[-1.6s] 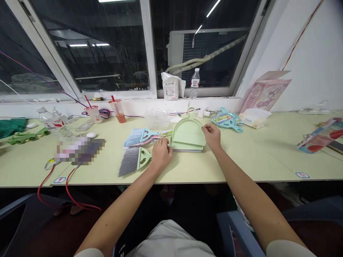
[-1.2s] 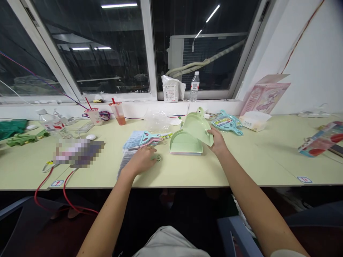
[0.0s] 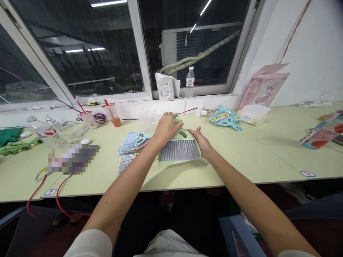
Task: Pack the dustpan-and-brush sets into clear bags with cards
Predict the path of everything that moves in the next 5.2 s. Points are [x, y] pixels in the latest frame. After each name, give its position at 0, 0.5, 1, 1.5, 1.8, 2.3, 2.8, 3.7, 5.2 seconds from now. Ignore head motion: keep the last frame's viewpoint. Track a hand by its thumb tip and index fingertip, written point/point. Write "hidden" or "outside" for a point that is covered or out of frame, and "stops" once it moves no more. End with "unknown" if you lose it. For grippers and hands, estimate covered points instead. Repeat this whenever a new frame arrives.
green dustpan: [181, 146] [180, 144] [178, 149] [178, 150] [192, 132] stops
green brush with grey bristles: [179, 143] [178, 142] [178, 146] [178, 147] [192, 130] [191, 131] [192, 131] stops
yellow printed card: [162, 136] [162, 136] [162, 136] [162, 136] [162, 136] hidden hidden [190, 135] [190, 133]
left hand: [179, 120]/[175, 121] [175, 124]/[168, 117] [171, 135]/[171, 139] [170, 135]/[171, 138] [157, 136]/[161, 132] [163, 139]/[163, 138] [163, 132]/[163, 133] [189, 143]/[191, 142] [140, 114]/[136, 115]
right hand: [194, 128]/[182, 132] [185, 137]/[184, 131] [183, 138]/[180, 134] [183, 137]/[182, 136] [201, 126]/[202, 125] [202, 127]/[203, 126] [203, 127]/[202, 125] [199, 129]/[199, 127] [202, 127]/[206, 127]

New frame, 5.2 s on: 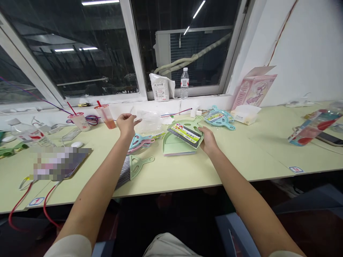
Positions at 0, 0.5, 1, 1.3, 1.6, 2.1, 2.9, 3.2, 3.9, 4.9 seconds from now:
green dustpan: [187, 133] [198, 125] [193, 127] [191, 129] [191, 128] [180, 135] [162, 149] [147, 147] [145, 153] [157, 152]
green brush with grey bristles: [189, 129] [199, 122] [195, 124] [193, 126] [193, 125] [182, 132] [164, 146] [149, 145] [147, 151] [159, 150]
yellow printed card: [186, 133] [198, 126] [193, 128] [190, 129] [191, 129] [179, 135] [154, 149] [140, 147] [137, 153] [149, 151]
clear plastic bag: [140, 119] [165, 133] [174, 145] [175, 150] [176, 152] [178, 167] [176, 169] [177, 162] [184, 152] [186, 156]
left hand: [135, 116]/[131, 116] [158, 136]/[158, 135] [161, 147]/[162, 141] [161, 149]/[162, 141] [163, 153]/[162, 147] [159, 160]/[159, 155] [149, 150]/[149, 150] [135, 151]/[135, 150] [132, 156]/[131, 155] [144, 152]/[143, 152]
right hand: [198, 128]/[201, 127] [208, 124]/[211, 125] unknown

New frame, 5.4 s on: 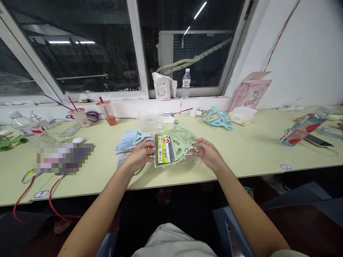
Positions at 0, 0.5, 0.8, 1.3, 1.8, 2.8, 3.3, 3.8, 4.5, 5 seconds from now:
green dustpan: [171, 150] [173, 150] [173, 150] [177, 150] [175, 146] [171, 143] [170, 146] [171, 145] stops
yellow printed card: [164, 149] [167, 150] [167, 150] [170, 150] [168, 146] [168, 136] [167, 140] [169, 139] stops
clear plastic bag: [189, 152] [187, 152] [186, 153] [174, 151] [171, 148] [169, 143] [169, 146] [170, 145] stops
left hand: [159, 149]/[157, 148] [160, 147]/[161, 147] [160, 148]/[162, 148] [156, 147]/[155, 144] [151, 142]/[149, 139] [157, 135]/[153, 132] [156, 135]/[153, 134] [155, 134]/[155, 135] [154, 137]/[156, 134] [157, 137]/[156, 135]
right hand: [195, 143]/[198, 144] [195, 144]/[197, 144] [197, 144]/[197, 143] [199, 144]/[200, 143] [199, 146]/[201, 145] [189, 129]/[191, 122] [180, 135]/[183, 132] [183, 130]/[186, 134] [182, 135]/[185, 133] [184, 134]/[186, 132]

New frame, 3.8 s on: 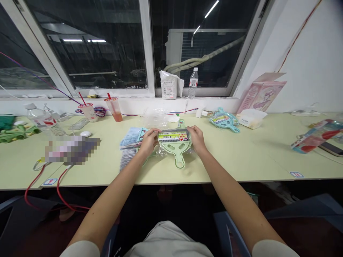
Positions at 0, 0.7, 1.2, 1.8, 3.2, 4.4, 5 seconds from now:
left hand: [160, 131]/[160, 132] [159, 134]/[161, 132] [161, 134]/[161, 133] [160, 136]/[165, 137] [163, 133]/[164, 133] [164, 135]/[165, 135] [163, 134]/[164, 133]
right hand: [188, 129]/[191, 133] [187, 134]/[190, 132] [189, 133]/[191, 131] [190, 133]/[194, 131] [190, 130]/[187, 128] [178, 136]/[178, 141] [189, 137]/[189, 142]

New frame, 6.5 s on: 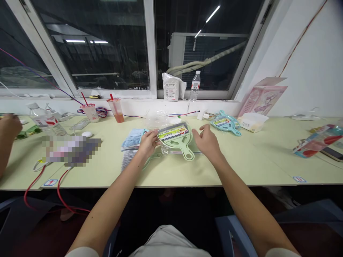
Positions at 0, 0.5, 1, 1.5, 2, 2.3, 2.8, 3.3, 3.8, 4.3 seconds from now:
green dustpan: [176, 138] [180, 129] [210, 124] [207, 132] [206, 130] [200, 128] [206, 125] stops
green brush with grey bristles: [177, 139] [182, 129] [211, 124] [207, 132] [206, 130] [200, 128] [206, 125] stops
yellow printed card: [173, 132] [175, 129] [205, 123] [202, 132] [201, 130] [196, 128] stops
clear plastic bag: [175, 138] [177, 131] [208, 124] [205, 132] [203, 130] [198, 127] stops
green dustpan: [191, 145] [191, 145] [191, 145] [191, 145] [191, 145] [191, 145] [191, 145] [187, 141] [195, 133] [183, 141]
green brush with grey bristles: [129, 159] [129, 159] [129, 159] [129, 159] [129, 159] [129, 159] [129, 159] [132, 158] [159, 159] [174, 142]
left hand: [160, 131]/[159, 130] [164, 135]/[161, 130] [161, 134]/[159, 134] [160, 135]/[158, 134] [159, 134]/[159, 134] [160, 135]/[159, 134] [161, 141]/[162, 140] [151, 159]/[153, 159] [167, 141]/[166, 141] [173, 124]/[170, 123]
right hand: [191, 132]/[197, 131] [198, 140]/[195, 136] [225, 133]/[223, 127] [220, 134]/[218, 129] [202, 140]/[199, 139] [198, 136]/[195, 135] [200, 135]/[198, 126] [194, 137]/[190, 133] [201, 128]/[198, 124] [182, 133]/[178, 132]

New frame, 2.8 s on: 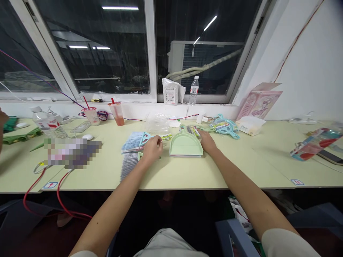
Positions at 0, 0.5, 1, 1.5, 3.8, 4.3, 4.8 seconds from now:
green dustpan: [185, 144] [187, 143] [194, 135] [182, 142] [202, 130] [197, 132] [190, 136]
green brush with grey bristles: [131, 163] [133, 160] [160, 161] [174, 144] [188, 136] [187, 137] [185, 139]
yellow printed card: [166, 137] [166, 137] hidden hidden hidden hidden [171, 123]
left hand: [161, 143]/[163, 142] [151, 161]/[153, 161] [167, 143]/[166, 143] [173, 127]/[170, 126] unknown
right hand: [200, 138]/[197, 129] [193, 140]/[190, 136] [200, 131]/[197, 127] [182, 135]/[178, 134] [197, 134]/[197, 131] [197, 134]/[197, 131] [194, 136]/[195, 133]

